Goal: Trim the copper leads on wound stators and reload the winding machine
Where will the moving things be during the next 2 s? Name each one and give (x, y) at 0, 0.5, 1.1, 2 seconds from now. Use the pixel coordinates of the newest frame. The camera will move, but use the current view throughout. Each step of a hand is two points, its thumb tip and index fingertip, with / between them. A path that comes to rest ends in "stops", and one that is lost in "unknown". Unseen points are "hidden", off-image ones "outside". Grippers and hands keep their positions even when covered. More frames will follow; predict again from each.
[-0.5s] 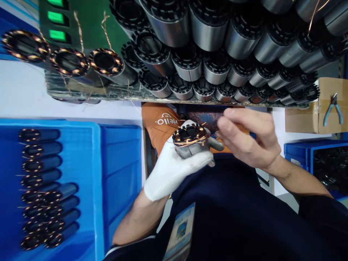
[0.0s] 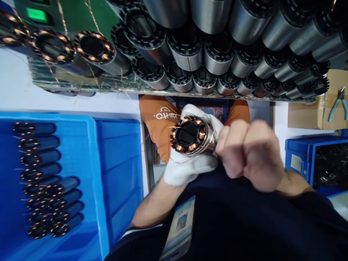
copper-wound stator: (191, 136) (204, 141) (205, 130) (205, 156)
right hand: (239, 156)/(232, 170) (221, 147)/(230, 159) (218, 173)/(233, 173) (224, 126)/(226, 131)

